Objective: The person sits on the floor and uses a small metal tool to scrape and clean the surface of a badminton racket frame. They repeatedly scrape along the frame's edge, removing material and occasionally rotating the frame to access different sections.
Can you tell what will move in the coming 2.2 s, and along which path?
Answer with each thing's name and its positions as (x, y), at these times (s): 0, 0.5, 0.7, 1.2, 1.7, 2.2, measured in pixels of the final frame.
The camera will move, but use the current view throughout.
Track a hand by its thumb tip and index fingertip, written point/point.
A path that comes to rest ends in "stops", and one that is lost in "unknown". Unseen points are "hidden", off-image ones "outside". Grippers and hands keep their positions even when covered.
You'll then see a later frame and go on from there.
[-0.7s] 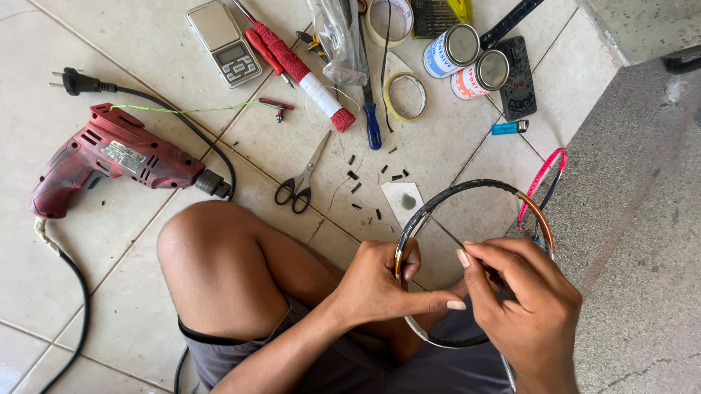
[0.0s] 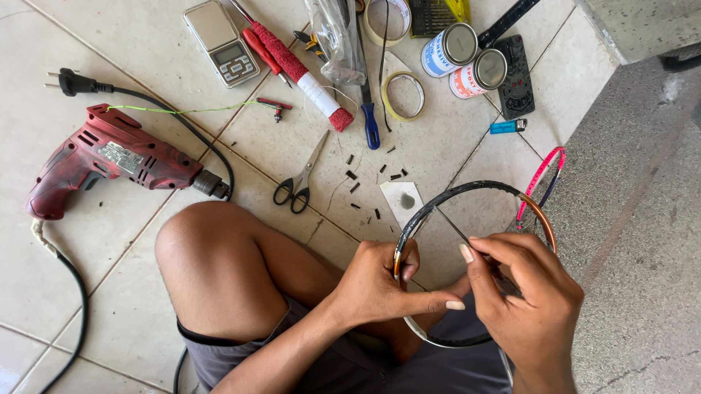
thin metal scraping tool: (457, 229) (450, 235) (444, 245) (444, 230) (439, 230) (435, 226)
right hand: (473, 243)/(473, 242) (469, 247)/(468, 248) (458, 253)/(456, 251) (454, 240)/(457, 237) (449, 235)/(451, 234) (441, 229)/(445, 226)

